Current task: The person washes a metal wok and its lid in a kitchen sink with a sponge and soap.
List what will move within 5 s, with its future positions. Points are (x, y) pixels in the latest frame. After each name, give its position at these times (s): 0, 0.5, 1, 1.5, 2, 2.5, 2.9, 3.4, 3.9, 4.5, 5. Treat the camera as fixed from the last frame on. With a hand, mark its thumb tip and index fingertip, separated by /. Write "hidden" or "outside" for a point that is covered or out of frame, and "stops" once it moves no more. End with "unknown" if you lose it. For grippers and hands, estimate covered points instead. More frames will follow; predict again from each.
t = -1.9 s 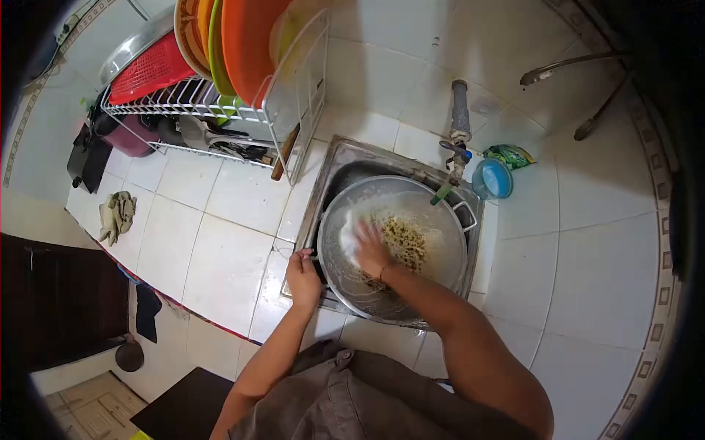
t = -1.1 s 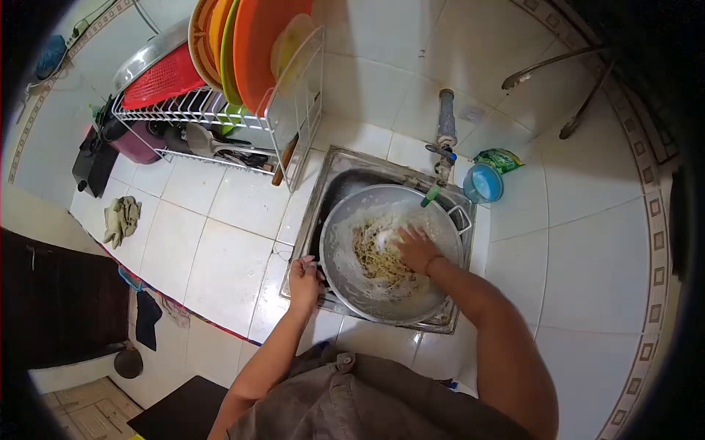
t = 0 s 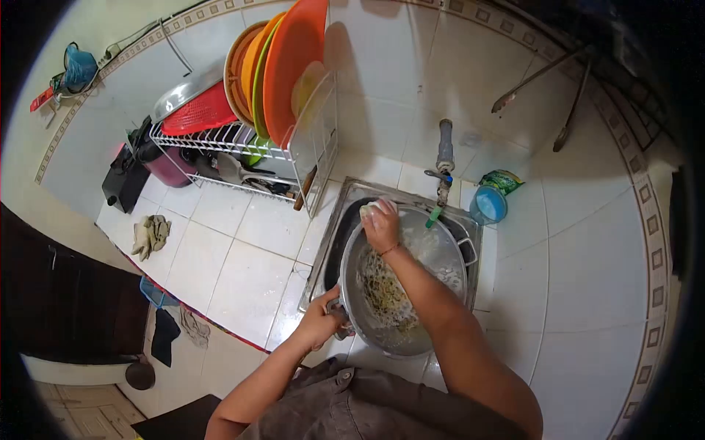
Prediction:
soapy yellow-green sponge: (372, 210) (416, 217) (409, 237) (394, 212) (360, 229) (428, 239) (442, 231) (446, 235) (439, 228) (441, 255) (443, 314)
left hand: (344, 317)/(346, 287) (345, 323)/(348, 291) (345, 322)/(352, 288) (344, 322)/(350, 288) (337, 323)/(343, 287) (325, 320)/(330, 286) (322, 319)/(325, 288) (322, 317)/(326, 285) (315, 321)/(320, 288) (318, 309)/(322, 279) (324, 305)/(327, 275)
right hand: (363, 215)/(364, 211) (398, 224)/(411, 206) (408, 239)/(419, 225) (393, 215)/(404, 205) (355, 233)/(351, 218) (426, 240)/(431, 222) (441, 226)/(449, 220) (446, 219)/(450, 223) (436, 235)/(436, 221) (447, 264)/(438, 251) (429, 323)/(437, 310)

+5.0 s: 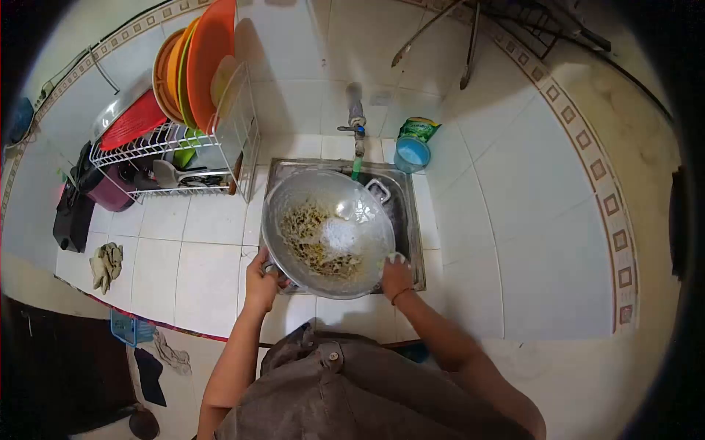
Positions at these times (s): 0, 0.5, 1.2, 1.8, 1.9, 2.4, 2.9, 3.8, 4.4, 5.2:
metal wok with two handles: (328, 233) (319, 230) (325, 226) (326, 223) (326, 223) (321, 212) (324, 215) (327, 216) (324, 214) (328, 222)
soapy yellow-green sponge: (394, 262) (287, 264) (325, 221) (301, 233) (317, 255) (286, 216) (323, 244) (283, 200) (329, 207) (289, 233)
left hand: (275, 273)/(271, 246) (285, 287)/(267, 255) (290, 287)/(272, 254) (292, 288)/(279, 258) (291, 288)/(278, 258) (290, 279)/(274, 249) (291, 283)/(277, 251) (293, 281)/(280, 250) (291, 278)/(279, 248) (291, 285)/(283, 257)
right hand: (384, 274)/(387, 259) (290, 275)/(287, 269) (332, 239)/(322, 221) (305, 258)/(295, 234) (324, 273)/(309, 256) (281, 232)/(278, 206) (321, 261)/(313, 242) (279, 216)/(273, 192) (329, 219)/(317, 205) (289, 252)/(279, 232)

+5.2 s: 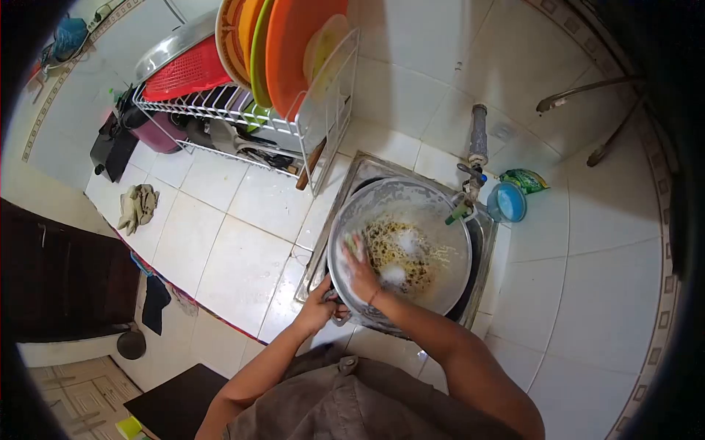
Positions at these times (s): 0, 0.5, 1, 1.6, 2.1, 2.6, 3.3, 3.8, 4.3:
metal wok with two handles: (400, 253) (418, 256) (444, 260) (447, 287) (435, 308) (443, 302) (435, 294) (442, 311) (452, 302)
soapy yellow-green sponge: (352, 246) (362, 291) (394, 288) (404, 315) (522, 272) (508, 246) (464, 297) (488, 259) (484, 281)
left hand: (336, 309)/(337, 273) (335, 250)/(364, 241) (364, 231)/(391, 227) (372, 289)/(386, 259) (422, 297)/(417, 286) (436, 284)/(441, 252) (409, 300)/(419, 246) (440, 298)/(442, 287) (438, 292)/(437, 264)
right hand: (345, 266)/(341, 243) (356, 305)/(355, 286) (382, 301)/(377, 274) (406, 325)/(401, 306) (498, 288)/(515, 256) (502, 255)/(503, 244) (450, 302)/(460, 289) (504, 241)/(492, 238) (482, 282)/(502, 265)

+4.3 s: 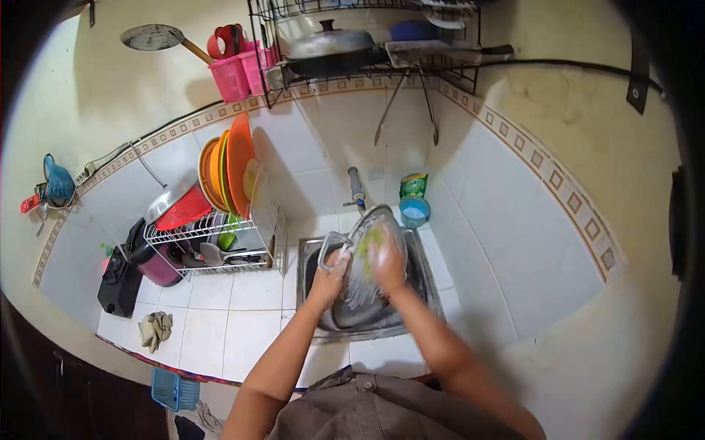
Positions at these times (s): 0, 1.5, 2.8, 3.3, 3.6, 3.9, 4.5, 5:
metal wok with two handles: (369, 264) (379, 260) (307, 253) (325, 272) (357, 291) (363, 282) (364, 267) (364, 263)
soapy yellow-green sponge: (374, 240) (373, 247) (392, 259) (379, 247) (368, 240) (347, 267) (383, 213) (351, 244)
left hand: (348, 256)/(349, 251) (355, 249)/(366, 248) (236, 279)/(257, 263) (277, 301)/(291, 307) (323, 306)/(325, 312) (329, 303)/(328, 307) (307, 309)/(305, 301) (333, 263)/(326, 277)
right hand: (373, 241)/(377, 226) (365, 256)/(365, 240) (395, 260)/(389, 250) (380, 244)/(378, 236) (366, 236)/(361, 217) (345, 277)/(344, 252) (367, 218)/(375, 206) (349, 246)/(349, 230)

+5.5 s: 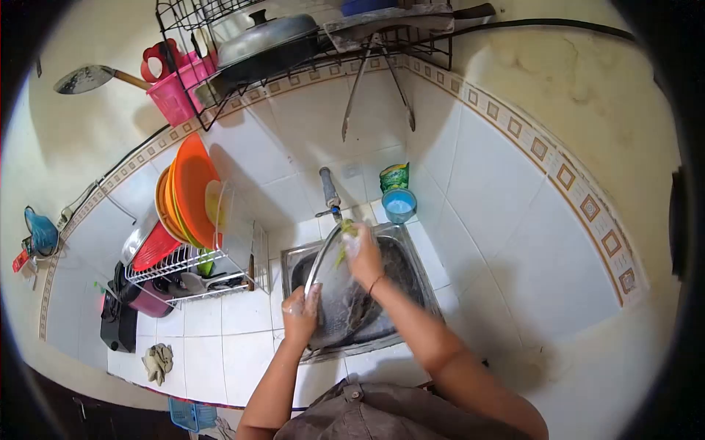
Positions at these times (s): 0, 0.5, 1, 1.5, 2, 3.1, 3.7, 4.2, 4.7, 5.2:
metal wok with two handles: (345, 284) (334, 275) (332, 270) (345, 271) (350, 274) (343, 278) (345, 275) (358, 281) (355, 275) (366, 283)
soapy yellow-green sponge: (348, 234) (397, 203) (393, 198) (357, 277) (349, 248) (349, 221) (358, 221) (365, 235) (394, 215) (337, 235)
left hand: (317, 287)/(309, 303) (304, 288)/(298, 300) (304, 284)/(299, 296) (319, 271)/(318, 269) (322, 271)/(322, 271) (314, 268)/(321, 276) (325, 271)/(324, 272) (339, 287)/(334, 294) (312, 296)/(313, 305) (330, 266)/(333, 269)
right hand: (345, 239)/(354, 226) (394, 209)/(395, 196) (387, 202)/(386, 198) (349, 277)/(358, 273) (345, 252)/(349, 237) (342, 226)/(343, 221) (355, 221)/(356, 216) (362, 236)/(363, 226) (393, 208)/(391, 203) (328, 238)/(333, 227)

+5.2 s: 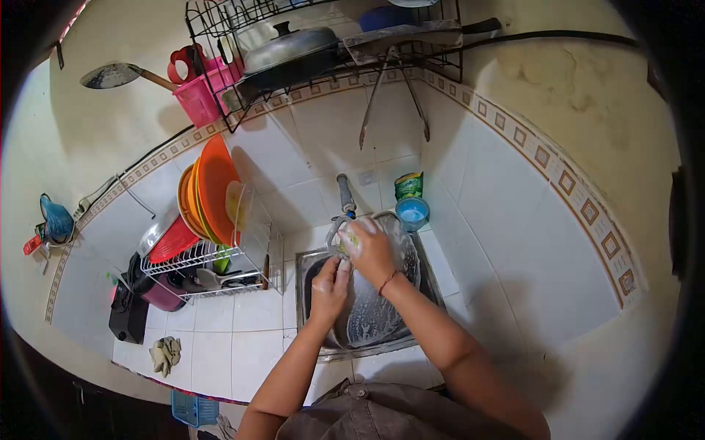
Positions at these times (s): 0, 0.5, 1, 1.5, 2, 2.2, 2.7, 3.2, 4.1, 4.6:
metal wok with two handles: (377, 284) (363, 288) (361, 284) (357, 287) (354, 285) (360, 287) (378, 285) (356, 283) (363, 279) (363, 279)
soapy yellow-green sponge: (351, 236) (341, 244) (363, 249) (384, 228) (389, 267) (352, 266) (329, 243) (374, 293) (370, 298) (356, 271)
left hand: (343, 266)/(345, 269) (333, 272)/(331, 260) (337, 269)/(325, 287) (330, 273)/(321, 289) (317, 269)/(316, 281) (325, 269)/(322, 281) (349, 271)/(342, 274) (313, 271)/(312, 283) (318, 272)/(318, 287) (330, 284)/(328, 290)
right hand: (342, 239)/(348, 229) (341, 240)/(349, 235) (369, 250)/(369, 238) (377, 226)/(384, 221) (384, 275)/(390, 262) (354, 273)/(353, 261) (321, 239)/(327, 236) (373, 305)/(373, 292) (363, 313)/(363, 298) (353, 290)/(349, 269)

